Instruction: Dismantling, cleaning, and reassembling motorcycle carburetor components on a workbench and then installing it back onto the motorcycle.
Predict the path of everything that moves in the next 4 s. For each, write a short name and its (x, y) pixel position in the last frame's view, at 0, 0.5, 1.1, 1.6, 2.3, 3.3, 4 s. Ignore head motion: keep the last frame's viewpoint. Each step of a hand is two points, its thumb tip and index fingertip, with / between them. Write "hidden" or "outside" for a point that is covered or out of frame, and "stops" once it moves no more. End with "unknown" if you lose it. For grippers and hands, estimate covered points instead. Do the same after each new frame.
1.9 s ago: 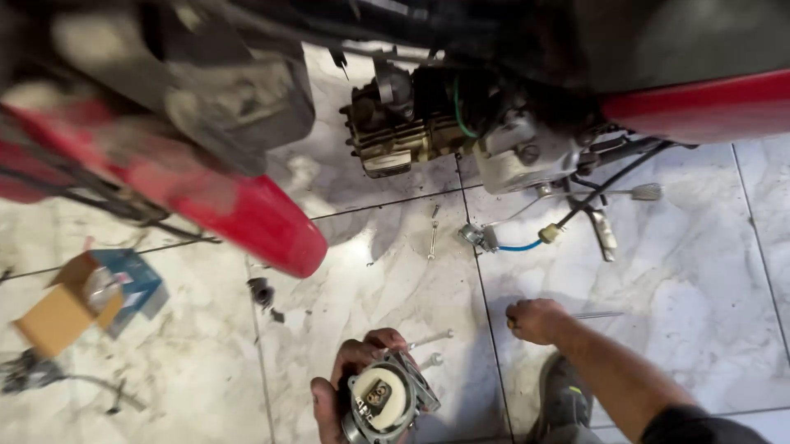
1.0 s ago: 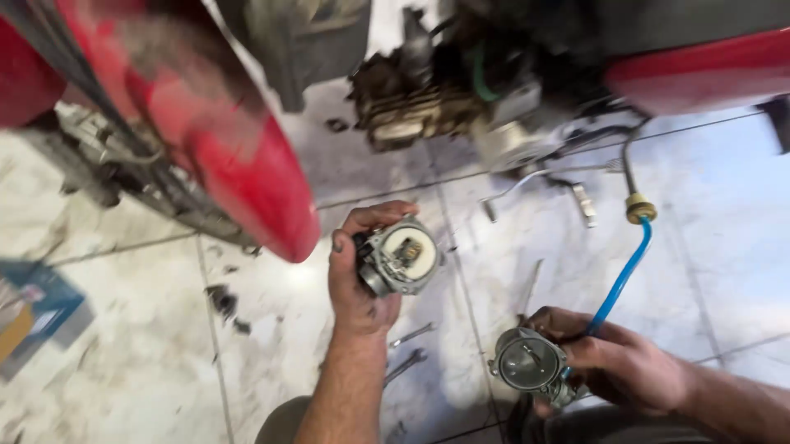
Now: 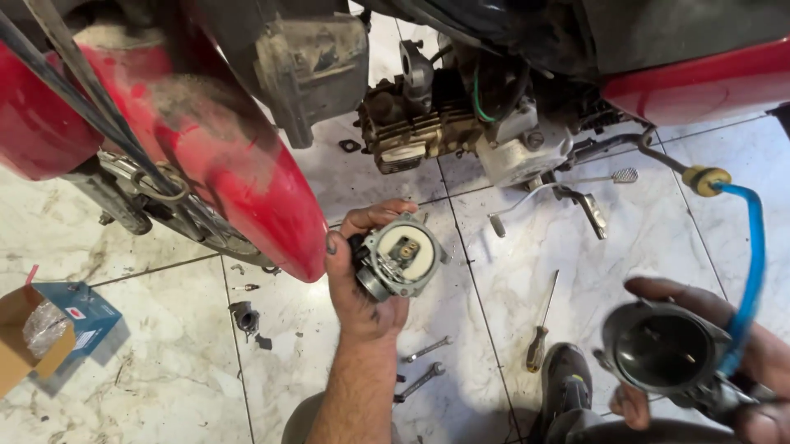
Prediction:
carburetor body with white float: (397, 258) (457, 267) (485, 296) (515, 354) (546, 355) (633, 337) (574, 303)
carburetor float bowl with blue fuel hose: (663, 349) (697, 344) (723, 382) hidden hidden outside outside
left hand: (330, 242)/(389, 223) (399, 244)/(448, 230) (433, 275)/(475, 253) (475, 367)/(478, 292) (509, 375)/(505, 298) (669, 407)/(631, 299) outside/(663, 244)
right hand: (732, 414)/(638, 290) (742, 408)/(655, 294) (664, 408)/(640, 292) (660, 401)/(621, 286) (646, 392)/(606, 285) (595, 390)/(594, 275) (611, 379)/(615, 254)

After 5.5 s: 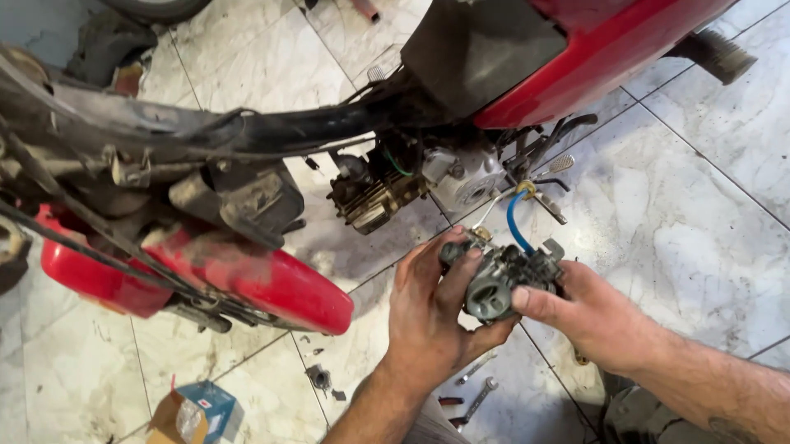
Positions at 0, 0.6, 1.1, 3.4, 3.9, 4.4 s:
carburetor body with white float: (486, 281) (478, 270) (442, 255) (434, 260) (428, 261) (427, 261)
carburetor float bowl with blue fuel hose: (531, 271) (509, 266) (467, 253) (451, 256) stops
long screwdriver with black and yellow handle: (578, 345) (578, 345) (578, 345) (681, 232) (571, 262) (557, 263)
left hand: (511, 311)/(472, 253) (513, 307)/(447, 250) (477, 277)/(435, 245) (461, 277)/(426, 256) (458, 276)/(419, 262) (457, 279)/(416, 261)
right hand: (516, 300)/(519, 295) (504, 301)/(508, 293) (548, 284)/(547, 283) outside (676, 262)/(669, 229) (634, 257)/(635, 211)

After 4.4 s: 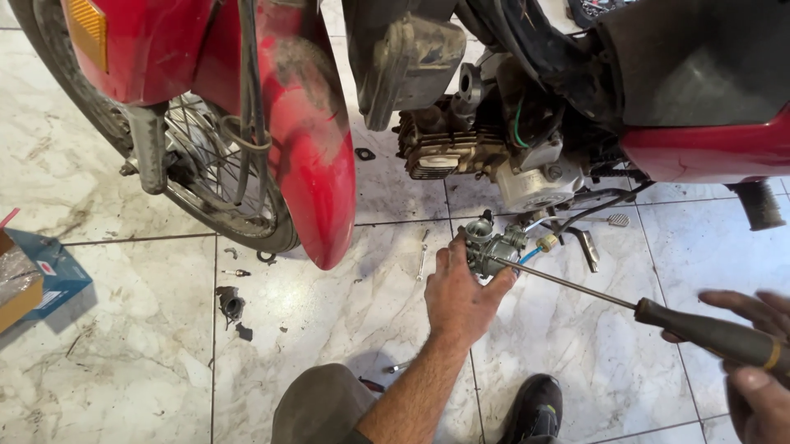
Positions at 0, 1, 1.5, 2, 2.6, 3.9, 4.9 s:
carburetor body with white float: (480, 244) (489, 255) (500, 259) (501, 263) (490, 267) stops
carburetor float bowl with blue fuel hose: (504, 252) (511, 260) (526, 264) (526, 262) (516, 266) stops
long screwdriver with black and yellow handle: (644, 311) (643, 316) (661, 317) (654, 291) (645, 290) (648, 300) (648, 283)
left hand: (512, 277)/(460, 237) (520, 285)/(467, 243) (535, 289)/(486, 249) (533, 278)/(513, 266) (524, 286)/(501, 272) stops
right hand: (734, 340)/(734, 300) (745, 343)/(695, 330) (755, 366)/(771, 299) (623, 301)/(613, 254) (556, 282)/(571, 266) (560, 287)/(567, 280) (568, 273)/(576, 280)

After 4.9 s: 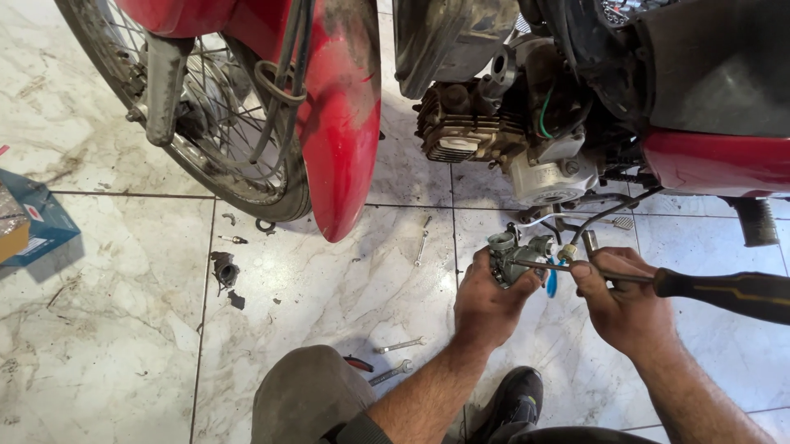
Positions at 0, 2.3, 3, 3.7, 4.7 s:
carburetor body with white float: (505, 255) (495, 235) (498, 238) (485, 231) (481, 228)
carburetor float bowl with blue fuel hose: (530, 257) (520, 239) (522, 244) (510, 237) (505, 234)
long screwdriver with black and yellow handle: (662, 282) hidden (645, 328) (632, 312) (631, 305)
left hand: (539, 276)/(510, 260) (526, 259)/(489, 230) (526, 269)/(481, 225) (514, 259)/(464, 219) (512, 256)/(467, 220)

